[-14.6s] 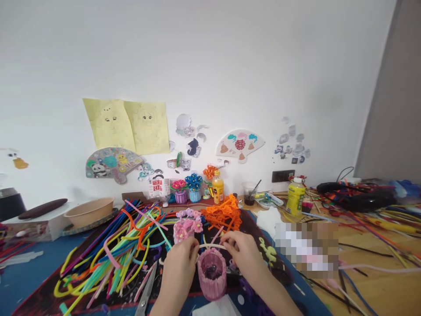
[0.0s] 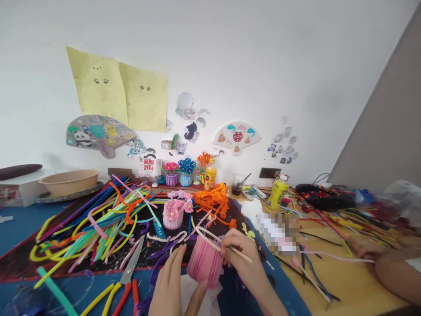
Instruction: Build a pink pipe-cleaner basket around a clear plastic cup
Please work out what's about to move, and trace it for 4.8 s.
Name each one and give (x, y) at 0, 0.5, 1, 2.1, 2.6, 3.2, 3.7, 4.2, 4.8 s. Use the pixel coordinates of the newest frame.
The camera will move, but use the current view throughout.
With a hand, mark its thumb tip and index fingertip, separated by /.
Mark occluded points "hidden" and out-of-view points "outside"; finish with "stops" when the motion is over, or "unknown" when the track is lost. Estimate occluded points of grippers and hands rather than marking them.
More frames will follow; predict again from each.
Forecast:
pink pipe-cleaner basket around a plastic cup: (205, 262) (199, 261) (205, 267) (202, 270) (198, 250) (202, 230) stops
pale pink pipe cleaner: (203, 235) (194, 252) (198, 248) (197, 245) (191, 229) (198, 258) (206, 257) (206, 248) (206, 245)
left hand: (194, 276)/(184, 249) (203, 272)/(182, 235) (192, 249)/(190, 233) (188, 240)/(193, 235) (184, 230)/(180, 225) (211, 255)/(198, 252) (206, 242)/(185, 269) (209, 238)/(194, 260) (207, 236)/(199, 258)
right hand: (217, 248)/(220, 260) (209, 243)/(211, 245) (216, 244)/(213, 246) (214, 242)/(209, 239) (209, 242)/(186, 233) (210, 218)/(196, 214) (215, 217)/(202, 215) (214, 213)/(200, 214) (216, 213)/(203, 218)

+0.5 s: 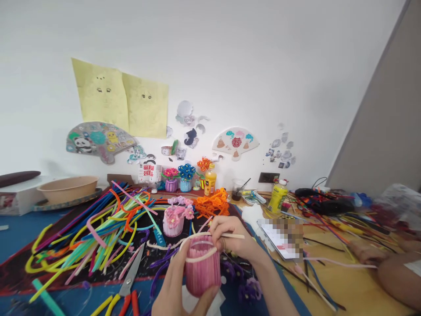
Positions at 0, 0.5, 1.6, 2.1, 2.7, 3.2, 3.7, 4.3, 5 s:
pink pipe-cleaner basket around a plastic cup: (202, 268) (208, 275) (205, 278) (200, 257) (204, 236) stops
pale pink pipe cleaner: (196, 259) (201, 255) (199, 252) (194, 235) (201, 265) (209, 264) (209, 254) stops
left hand: (206, 281)/(183, 242) (195, 256)/(192, 240) (191, 246)/(195, 241) (187, 236)/(181, 231) (214, 261)/(201, 258) (209, 248)/(189, 277) (211, 244)/(197, 267) (210, 242)/(202, 265) (213, 246)/(202, 269)
right hand: (212, 249)/(213, 251) (218, 250)/(216, 253) (217, 248)/(211, 245) (212, 248)/(188, 240) (212, 223)/(198, 220) (216, 223)/(204, 220) (216, 219)/(201, 220) (217, 218)/(205, 224) (217, 218)/(205, 221)

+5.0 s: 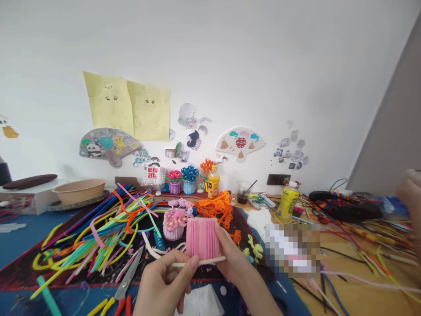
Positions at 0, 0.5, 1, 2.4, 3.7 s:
pink pipe-cleaner basket around a plastic cup: (203, 240) (207, 230) (203, 237) (198, 250) (195, 252)
pale pink pipe cleaner: (202, 262) hidden hidden (167, 247) (158, 254)
right hand: (213, 222)/(203, 225) (221, 215)/(203, 214) (210, 233)/(203, 222) (194, 280)/(192, 234) (193, 260)/(191, 244)

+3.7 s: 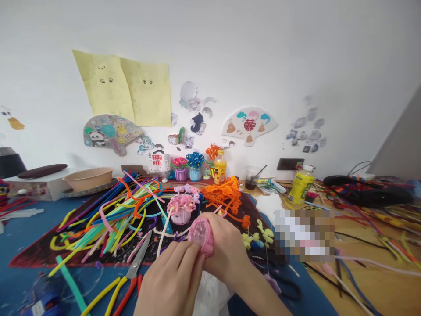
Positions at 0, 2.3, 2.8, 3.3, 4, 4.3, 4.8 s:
pink pipe-cleaner basket around a plastic cup: (201, 237) (201, 247) (204, 242) (207, 238) (205, 239) (206, 239) (209, 237)
right hand: (200, 245)/(197, 229) (188, 257)/(197, 242) (191, 260)/(199, 244) (193, 258)/(201, 241) (195, 255)/(208, 246) (194, 254)/(207, 247) (195, 257)/(202, 243)

